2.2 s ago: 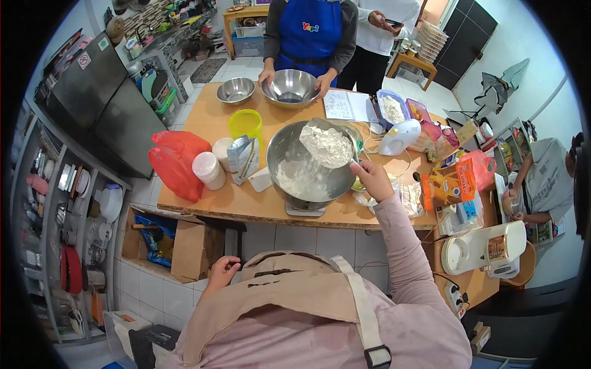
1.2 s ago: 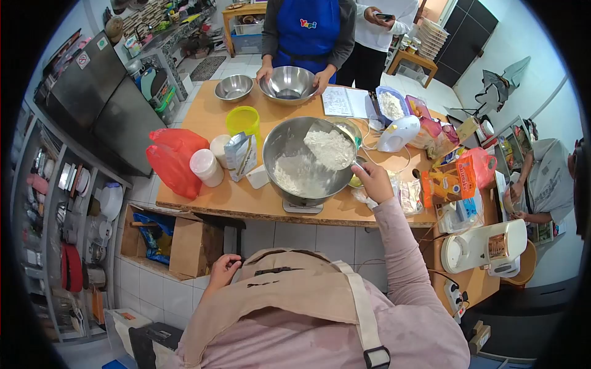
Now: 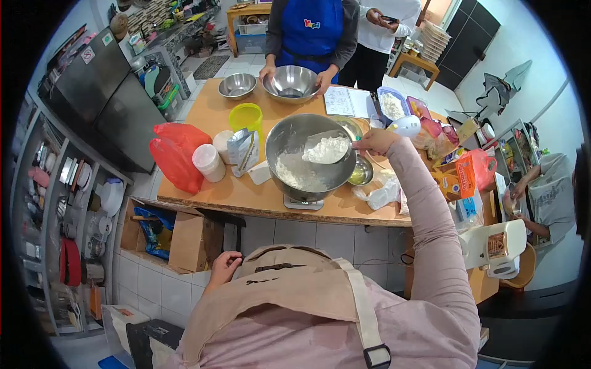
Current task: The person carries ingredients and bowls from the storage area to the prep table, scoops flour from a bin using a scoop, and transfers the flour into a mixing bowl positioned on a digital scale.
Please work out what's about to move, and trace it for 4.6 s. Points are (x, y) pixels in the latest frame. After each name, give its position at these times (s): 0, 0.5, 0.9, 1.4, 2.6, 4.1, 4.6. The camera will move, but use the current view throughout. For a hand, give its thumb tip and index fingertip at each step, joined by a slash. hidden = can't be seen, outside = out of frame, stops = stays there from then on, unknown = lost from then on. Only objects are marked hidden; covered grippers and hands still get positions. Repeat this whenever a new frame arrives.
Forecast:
metal flour scoop: (329, 148) (330, 153) (332, 152) (331, 151) (317, 146) outside outside
right hand: (352, 147)/(364, 155) (350, 148)/(365, 152) (353, 146)/(368, 150) (351, 145)/(367, 148) (342, 140)/(336, 139) outside outside

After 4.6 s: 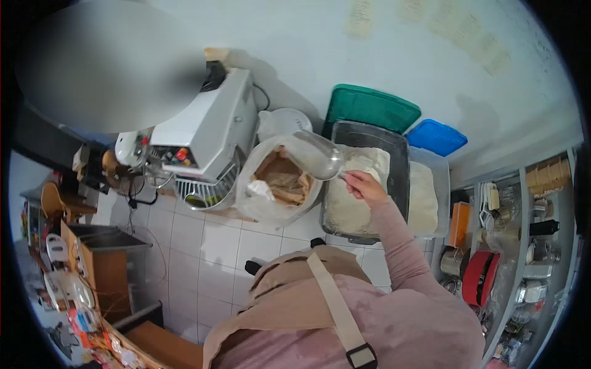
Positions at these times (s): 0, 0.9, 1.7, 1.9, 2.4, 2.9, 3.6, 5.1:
metal flour scoop: (318, 157) (368, 153) (338, 191) (346, 186) (387, 173) (408, 173) (226, 155) outside
right hand: (347, 176)/(342, 176) (376, 157)/(375, 159) (347, 196)/(347, 197) (357, 194)/(356, 197) (400, 188)/(397, 189) (419, 189)/(416, 190) (274, 153)/(273, 157) outside

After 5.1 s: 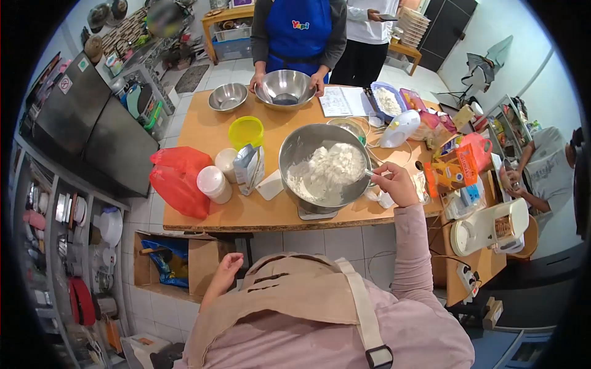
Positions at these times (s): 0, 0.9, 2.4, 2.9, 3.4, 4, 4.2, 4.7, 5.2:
metal flour scoop: (344, 163) (345, 163) (346, 163) (345, 165) (346, 164) (344, 166) (335, 173) (332, 166) (338, 166)
right hand: (374, 178)/(376, 176) (376, 170)/(376, 167) (381, 173)/(381, 171) (375, 174)/(378, 167) (374, 173)/(377, 166) (370, 175)/(373, 167) (360, 179)/(363, 171) (350, 170)/(352, 165) (359, 167)/(361, 161)

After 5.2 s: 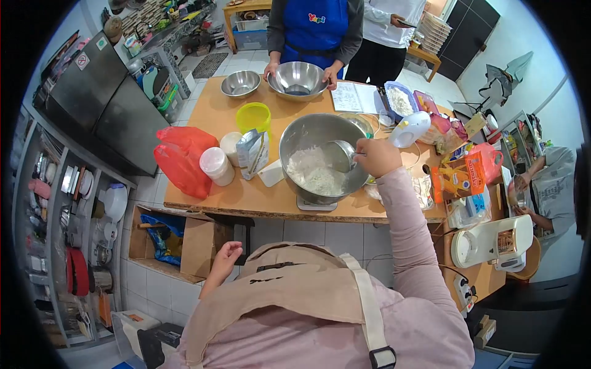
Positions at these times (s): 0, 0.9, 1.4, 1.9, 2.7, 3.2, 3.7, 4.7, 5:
metal flour scoop: (338, 155) (306, 167) (334, 143) (344, 142) (318, 165) (309, 169) (310, 160) (349, 149) (348, 154)
right hand: (359, 158)/(362, 153) (334, 164)/(339, 162) (375, 154)/(374, 154) (385, 159)/(384, 159) (337, 158)/(343, 155) (330, 160)/(338, 156) (334, 152)/(346, 150) (381, 155)/(384, 158) (380, 158)/(385, 159)

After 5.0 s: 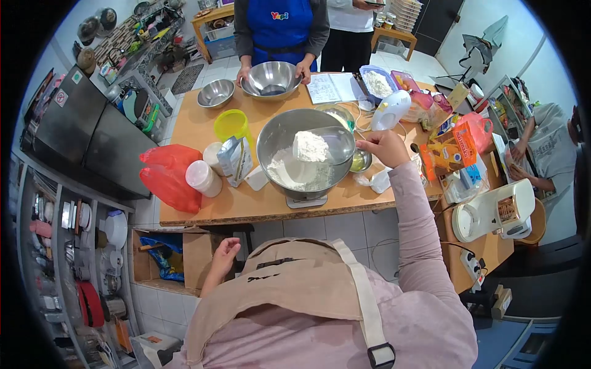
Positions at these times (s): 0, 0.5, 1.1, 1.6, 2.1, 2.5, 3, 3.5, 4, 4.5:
metal flour scoop: (325, 146) (323, 141) (330, 139) (329, 142) (331, 140) (331, 142) (329, 145) (330, 143) (329, 142) (342, 142)
right hand: (358, 144)/(365, 145) (359, 140)/(364, 142) (365, 144)/(372, 153) (365, 147)/(374, 152) (368, 144)/(372, 146) (367, 146)/(375, 150) (364, 148)/(376, 152) (365, 144)/(374, 149) (365, 146)/(373, 151) (380, 151)/(386, 161)

